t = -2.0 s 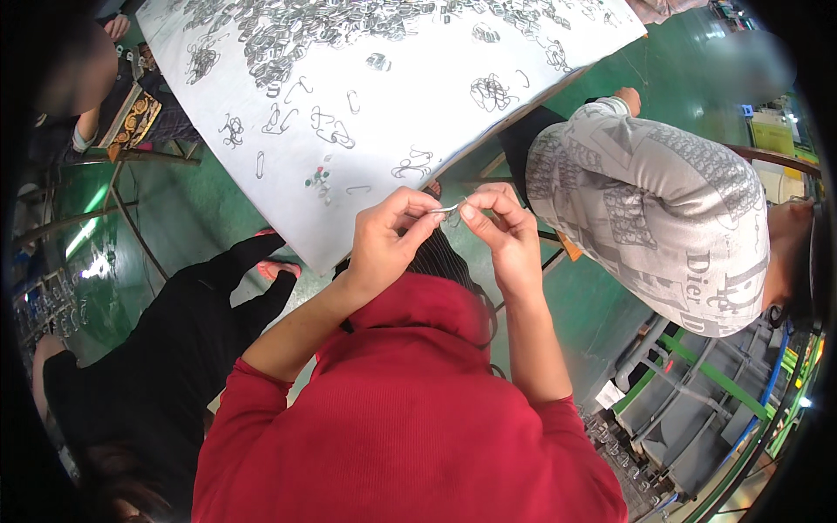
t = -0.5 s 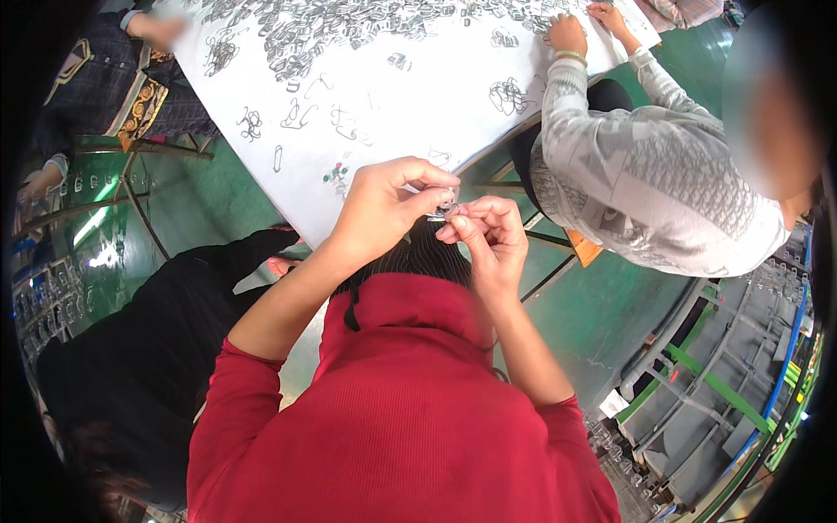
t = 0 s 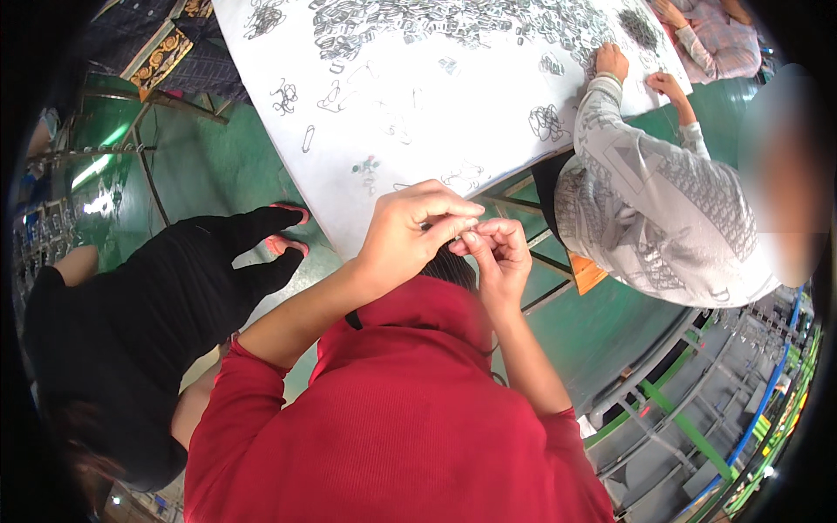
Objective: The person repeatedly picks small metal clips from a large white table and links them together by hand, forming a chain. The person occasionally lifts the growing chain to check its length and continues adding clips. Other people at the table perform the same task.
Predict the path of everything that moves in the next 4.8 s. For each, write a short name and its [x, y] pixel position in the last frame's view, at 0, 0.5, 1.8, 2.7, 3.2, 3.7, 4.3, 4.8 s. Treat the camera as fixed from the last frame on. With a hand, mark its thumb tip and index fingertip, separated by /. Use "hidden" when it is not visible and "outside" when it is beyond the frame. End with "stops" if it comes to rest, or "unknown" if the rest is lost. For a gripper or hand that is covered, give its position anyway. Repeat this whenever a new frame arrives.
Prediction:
chain of linked metal clips: [458, 233] hidden [512, 197] [511, 183] [497, 191] [481, 199] [482, 200] [500, 191]
thin wire hook: hidden [411, 103] [522, 194] hidden hidden hidden hidden hidden
flat metal clip: hidden hidden hidden [395, 43] [505, 171] [487, 198] [488, 198] [499, 188]
thin wire hook: hidden hidden hidden hidden hidden hidden [491, 145] [516, 187]
left hand: [463, 221]/[475, 211] [459, 231]/[470, 221] [500, 198]/[508, 191] [412, 43]/[405, 40] [498, 174]/[496, 170] [478, 204]/[481, 196] [479, 204]/[481, 198] [489, 194]/[491, 186]
right hand: [467, 236]/[480, 227] [424, 104]/[411, 98] [526, 194]/[525, 193] [525, 202]/[532, 200] [497, 197]/[506, 195] [473, 139]/[474, 130] [489, 125]/[490, 126] [515, 193]/[518, 191]

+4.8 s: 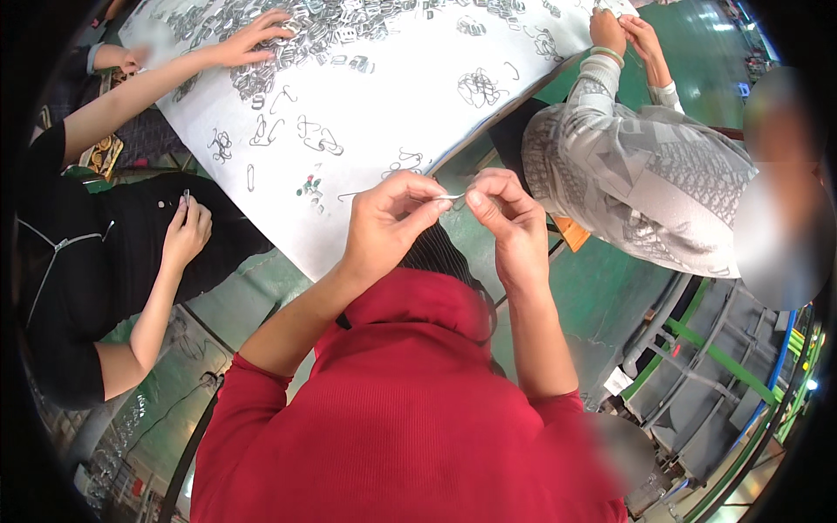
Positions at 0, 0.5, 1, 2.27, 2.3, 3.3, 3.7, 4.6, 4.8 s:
chain of linked metal clips: [451, 200] [447, 189] [433, 199] [412, 248] [412, 240] [446, 201] [455, 190] [413, 214] [408, 233]
flat metal clip: hidden [344, 54] [402, 121] [416, 245] [416, 237] hidden hidden hidden hidden
thin wire hook: hidden hidden hidden [348, 135] [356, 130] [474, 207] hidden hidden hidden
flat metal clip: hidden hidden hidden hidden hidden hidden [343, 48] [419, 197] [411, 228]
left hand: [441, 205]/[441, 196] [342, 71]/[344, 54] [395, 124]/[397, 121] [408, 254]/[421, 243] [408, 249]/[420, 238] [356, 73]/[356, 62] [349, 44]/[349, 42] [403, 203]/[422, 187] [396, 235]/[417, 219]
right hand: [467, 200]/[471, 196] [472, 210]/[481, 203] [456, 214]/[455, 208] [341, 135]/[344, 138] [352, 129]/[353, 133] [476, 216]/[481, 211] [470, 212]/[467, 208] [431, 206]/[440, 196] [408, 151]/[407, 147]

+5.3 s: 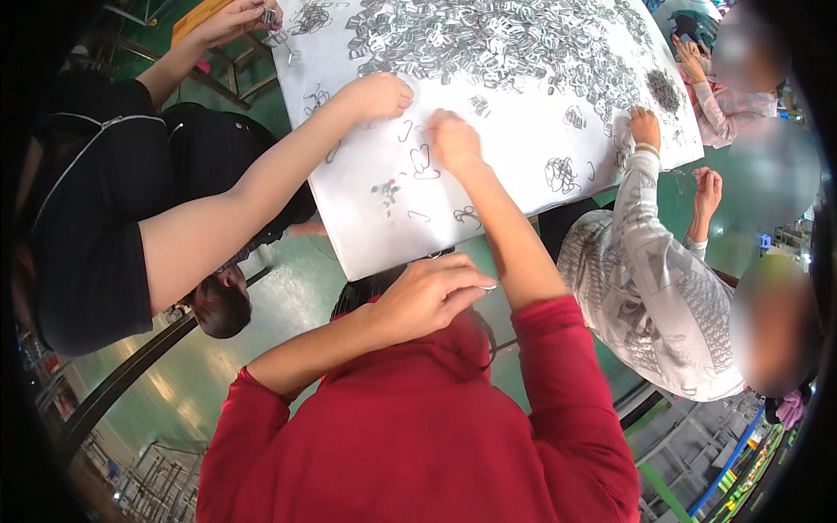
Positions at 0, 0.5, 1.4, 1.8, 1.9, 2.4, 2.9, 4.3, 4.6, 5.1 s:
chain of linked metal clips: [485, 289] [501, 272] [524, 257] [518, 249] [513, 247] [483, 255] [454, 301] [517, 255] [521, 246] [497, 243]
flat metal clip: [489, 288] [502, 268] hidden hidden hidden hidden hidden hidden hidden hidden
thin wire hook: [426, 132] [528, 266] [544, 277] hidden hidden hidden hidden hidden hidden hidden
flat metal clip: hidden hidden [486, 84] [517, 144] [524, 192] [507, 257] [458, 300] hidden hidden hidden
thin wire hook: hidden hidden hidden hidden hidden hidden [421, 174] [539, 279] hidden hidden
left hand: [477, 291]/[491, 284] [493, 274]/[498, 267] [485, 86]/[485, 79] [511, 143]/[508, 139] [519, 190]/[516, 186] [493, 262]/[496, 255] [447, 304]/[448, 298] [496, 102]/[490, 92] [497, 90]/[490, 77] [505, 93]/[495, 77]
right hand: [433, 133]/[437, 131] [524, 276]/[525, 274] [535, 284]/[546, 280] [520, 270]/[528, 266] [516, 264]/[524, 261] [489, 273]/[498, 268] [426, 180]/[431, 176] [531, 288]/[540, 285] [526, 277]/[534, 273] [508, 270]/[515, 267]

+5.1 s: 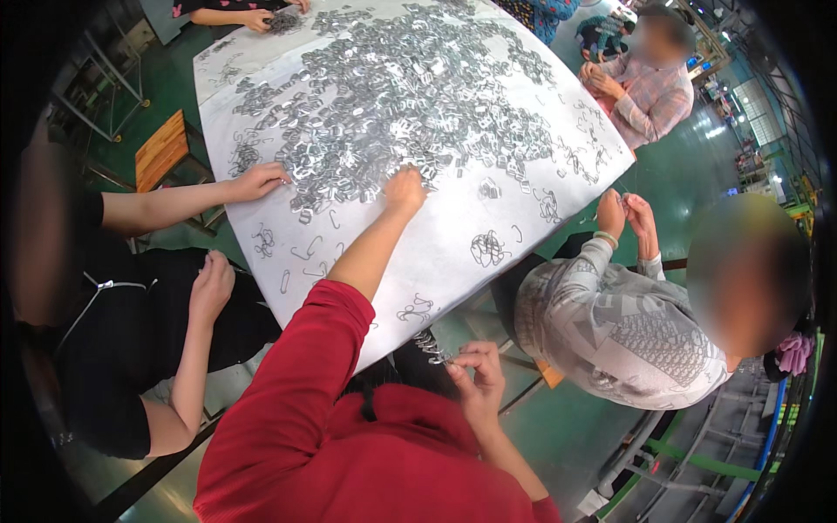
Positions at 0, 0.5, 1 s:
chain of linked metal clips: [432, 348] [415, 361] [422, 360]
flat metal clip: hidden [403, 194] [431, 346]
left hand: [427, 193]/[415, 180] [405, 197]/[400, 193] [426, 345]/[431, 332]
right hand: [447, 367]/[453, 364] [437, 372]/[443, 370] [430, 367]/[437, 363]

